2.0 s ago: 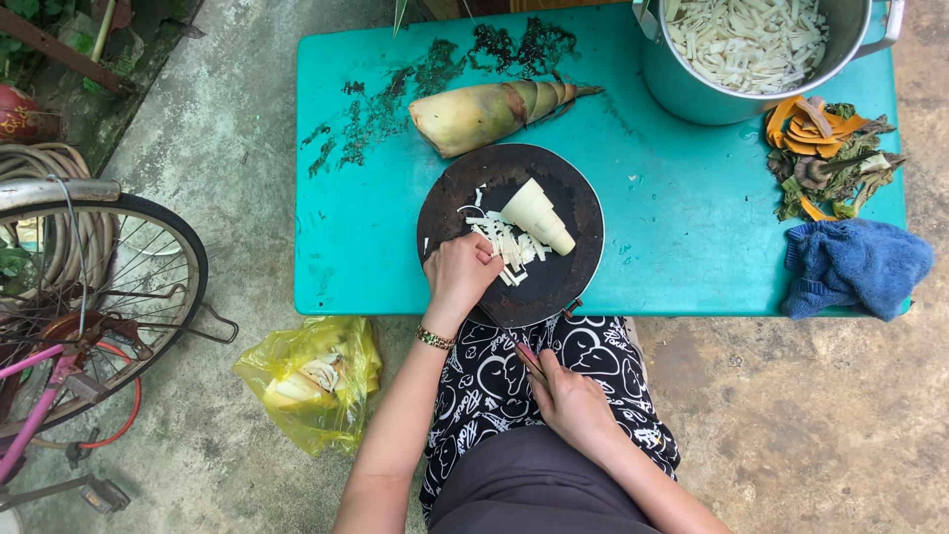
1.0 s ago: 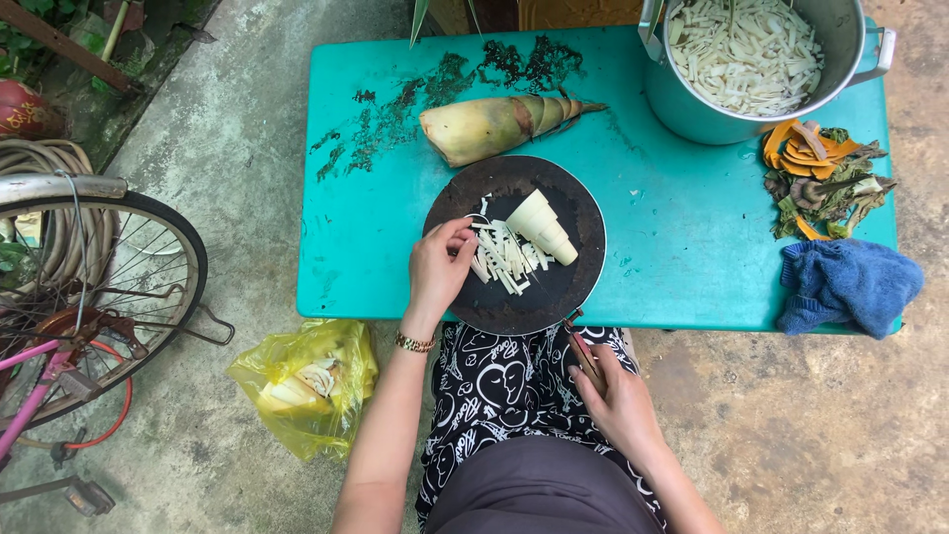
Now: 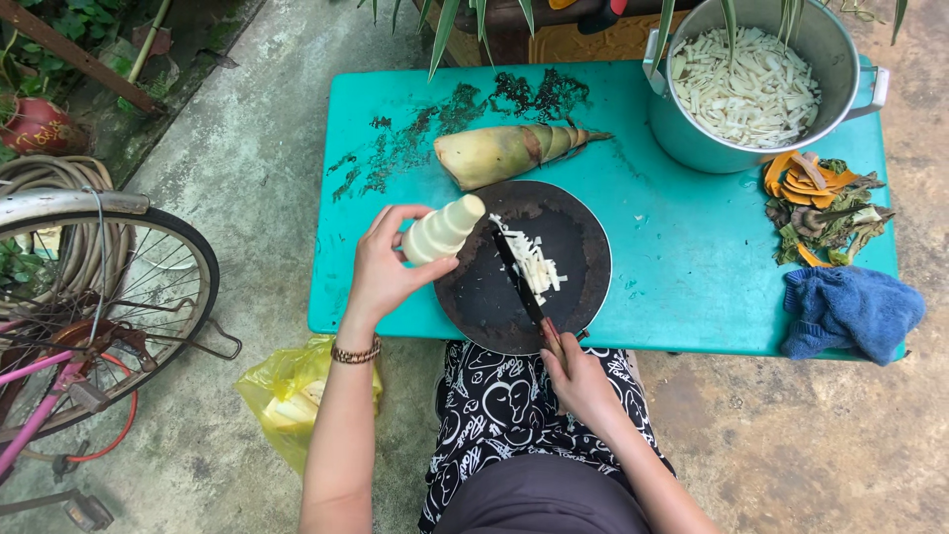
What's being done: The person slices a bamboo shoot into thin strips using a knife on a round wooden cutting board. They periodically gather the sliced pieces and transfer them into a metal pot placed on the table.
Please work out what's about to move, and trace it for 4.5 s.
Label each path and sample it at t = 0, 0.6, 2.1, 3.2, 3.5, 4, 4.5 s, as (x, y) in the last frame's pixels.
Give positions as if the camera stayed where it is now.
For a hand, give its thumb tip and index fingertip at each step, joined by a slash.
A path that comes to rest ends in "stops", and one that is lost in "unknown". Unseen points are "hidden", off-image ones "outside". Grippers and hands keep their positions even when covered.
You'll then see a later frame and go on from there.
knife with reddish-brown handle: (528, 297) (500, 304) (517, 314) (502, 293) (533, 282) (511, 321) (498, 317)
peeled white bamboo shoot piece: (442, 230) (419, 300) (477, 271) (466, 284) (476, 282) stops
pile of white bamboo strips: (534, 263) (562, 255) stops
left hand: (455, 259)/(431, 216) (438, 325)/(411, 293) (472, 282)/(448, 261) (468, 293)/(446, 267) (476, 306)/(459, 274) (469, 287)/(458, 273) (470, 288)/(460, 276)
right hand: (542, 352)/(553, 350) (524, 360)/(540, 360) (540, 373)/(553, 360) (524, 344)/(539, 336) (549, 337)/(568, 331) (529, 370)/(546, 363) (522, 365)/(535, 359)

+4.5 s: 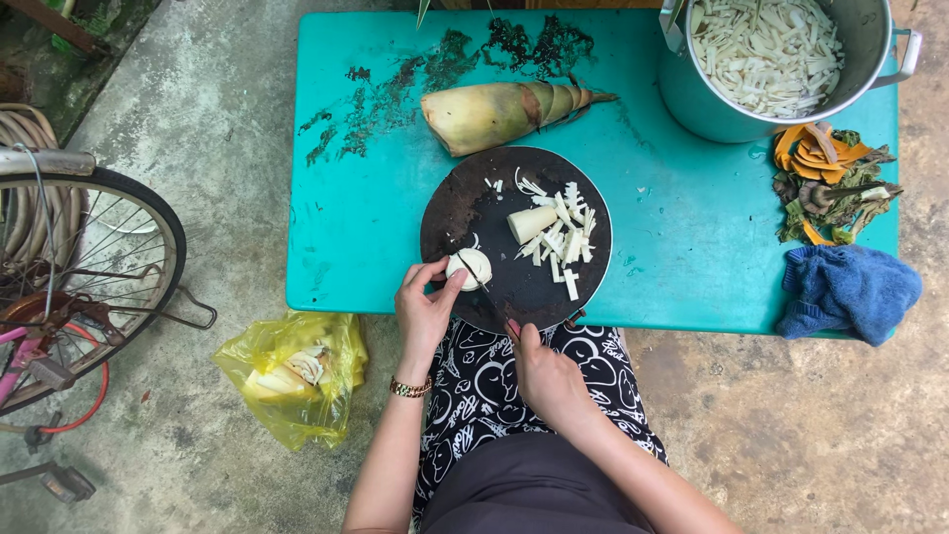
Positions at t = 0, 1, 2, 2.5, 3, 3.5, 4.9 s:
knife with reddish-brown handle: (492, 301) (516, 299) (514, 312) (501, 297) (505, 314) (514, 283) (505, 313)
left hand: (463, 272)/(451, 258) (479, 300)/(454, 253) (475, 286)/(452, 252) stops
right hand: (518, 351)/(532, 345) (541, 359)/(558, 352) (543, 367)/(559, 357) (537, 335)/(547, 336) (540, 366)/(553, 360) (538, 338)/(552, 327) (533, 361)/(544, 352)

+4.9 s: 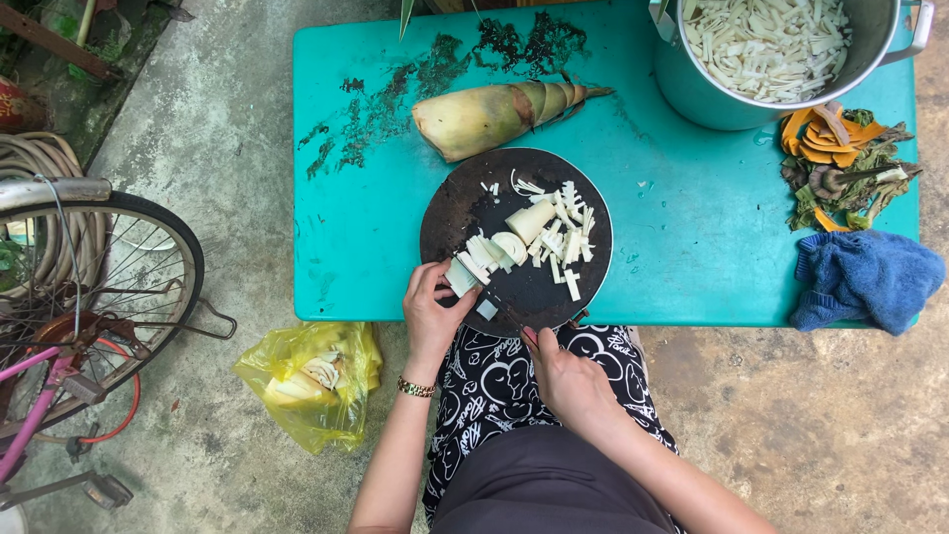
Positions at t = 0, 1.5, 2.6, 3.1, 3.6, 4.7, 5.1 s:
knife with reddish-brown handle: (507, 311) (566, 262) (509, 310) (498, 298) (504, 283) (496, 301) (500, 303)
peeled white bamboo shoot piece: (461, 276) (491, 240) (461, 263) (460, 268) (449, 265) (433, 275) (436, 272)
left hand: (475, 289)/(453, 263) (506, 243)/(498, 236) (466, 280)/(450, 255) (468, 284)/(455, 260) (446, 277)/(424, 257) (450, 261)/(446, 263) (451, 262)/(445, 262)
right hand: (537, 359)/(548, 349) (583, 326)/(602, 325) (536, 368)/(550, 357) (528, 340)/(537, 339) (530, 341)/(548, 333) (522, 346)/(536, 338) (526, 356)/(541, 345)

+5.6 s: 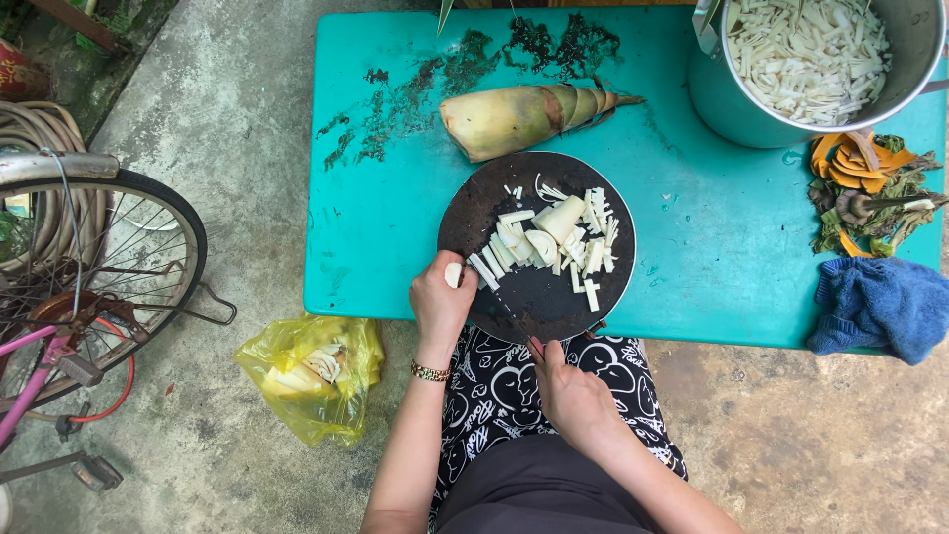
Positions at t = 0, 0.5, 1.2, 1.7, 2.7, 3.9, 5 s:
knife with reddish-brown handle: (512, 316) (519, 288) (536, 276) (524, 310) (507, 312) (529, 320) (566, 302)
peeled white bamboo shoot piece: (452, 274) (463, 265) (487, 281) (491, 279) (487, 281) (501, 276) (523, 271)
left hand: (467, 265)/(460, 264) (480, 258)/(473, 254) (504, 299)/(480, 257) (498, 302)/(473, 262) (483, 296)/(481, 283) (499, 299)/(490, 280) (513, 286)/(508, 270)
right hand: (539, 373)/(554, 363) (542, 349)/(561, 340) (558, 332)/(578, 327) (549, 367)/(566, 358) (531, 362)/(543, 355) (558, 378)/(573, 370) (591, 369)/(610, 365)

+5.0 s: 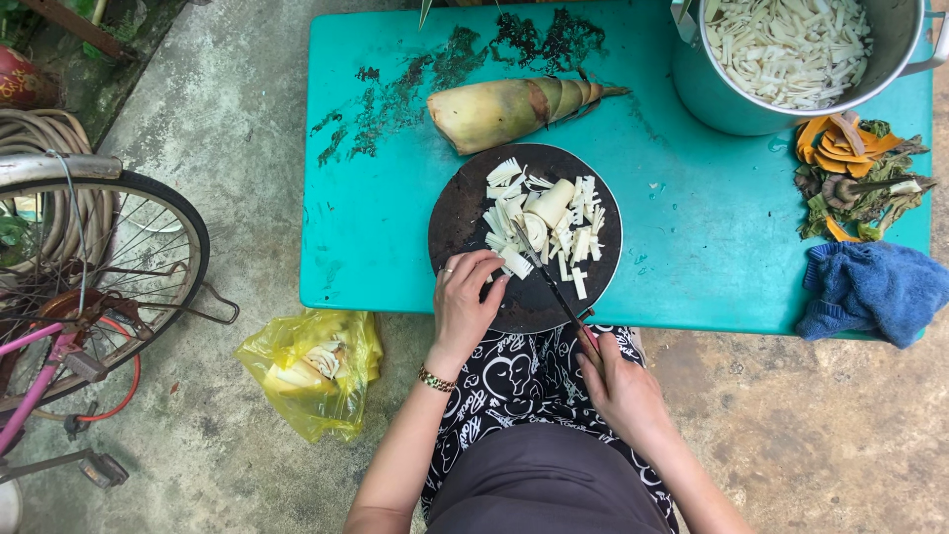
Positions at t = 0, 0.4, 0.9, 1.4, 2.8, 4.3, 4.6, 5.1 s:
knife with reddish-brown handle: (558, 294) (569, 319) (557, 318) (529, 334) (505, 276) (515, 308) (505, 294) (510, 312)
peeled white bamboo shoot piece: (512, 263) (530, 277) (531, 280) (531, 282) (466, 277) stops
left hand: (504, 279)/(499, 262) (529, 290)/(523, 280) (528, 295)/(524, 281) (475, 246)/(477, 230) (462, 275)/(456, 261) (482, 288)/(460, 258) stops
right hand: (583, 360)/(601, 355) (601, 388)/(618, 381) (587, 374)/(603, 370) (565, 389)/(582, 381) (535, 330)/(550, 323) (554, 365)/(565, 346) (551, 352)/(553, 339) (547, 371)/(555, 357)

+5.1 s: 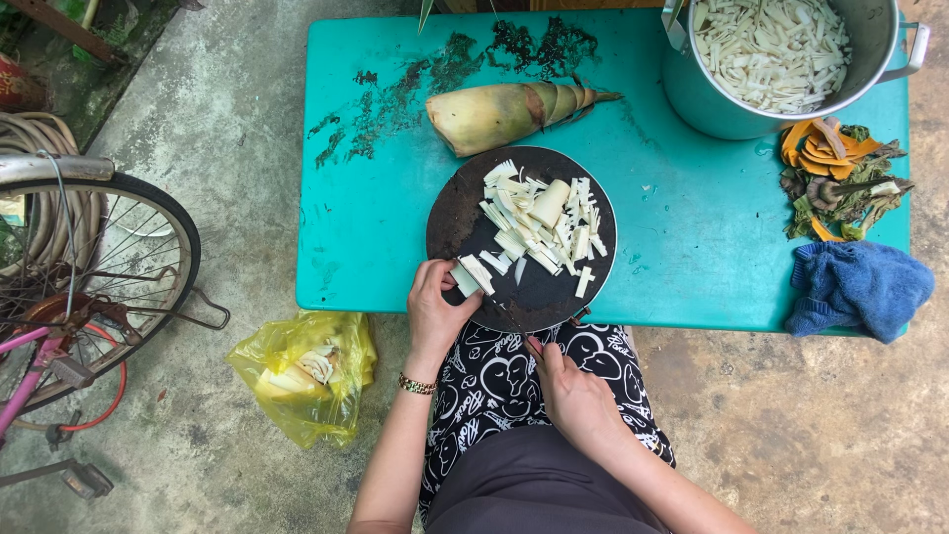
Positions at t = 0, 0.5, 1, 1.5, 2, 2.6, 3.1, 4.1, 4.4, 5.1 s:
knife with reddish-brown handle: (507, 314) (510, 289) (514, 313) (515, 299) (502, 300) (512, 311) (516, 299) (508, 308) (504, 297) (553, 270)
peeled white bamboo shoot piece: (466, 279) (469, 276) (474, 273) (477, 273) (477, 273) (477, 275) (477, 270) (477, 277) (476, 273) (506, 263)
left hand: (478, 293)/(457, 267) (480, 291)/(458, 264) (481, 290)/(461, 260) (484, 296)/(463, 265) (480, 295)/(462, 265) (473, 284)/(464, 271) (474, 285)/(468, 271) (472, 284)/(467, 271) (469, 284)/(465, 272) (520, 275)/(495, 238)
right hand: (544, 373)/(552, 360) (538, 348)/(550, 333) (547, 368)/(557, 359) (545, 361)/(559, 346) (533, 350)/(541, 343) (542, 368)/(556, 353) (545, 360)/(561, 356) (534, 359)/(546, 350) (531, 351)/(543, 333) (586, 338)/(605, 317)

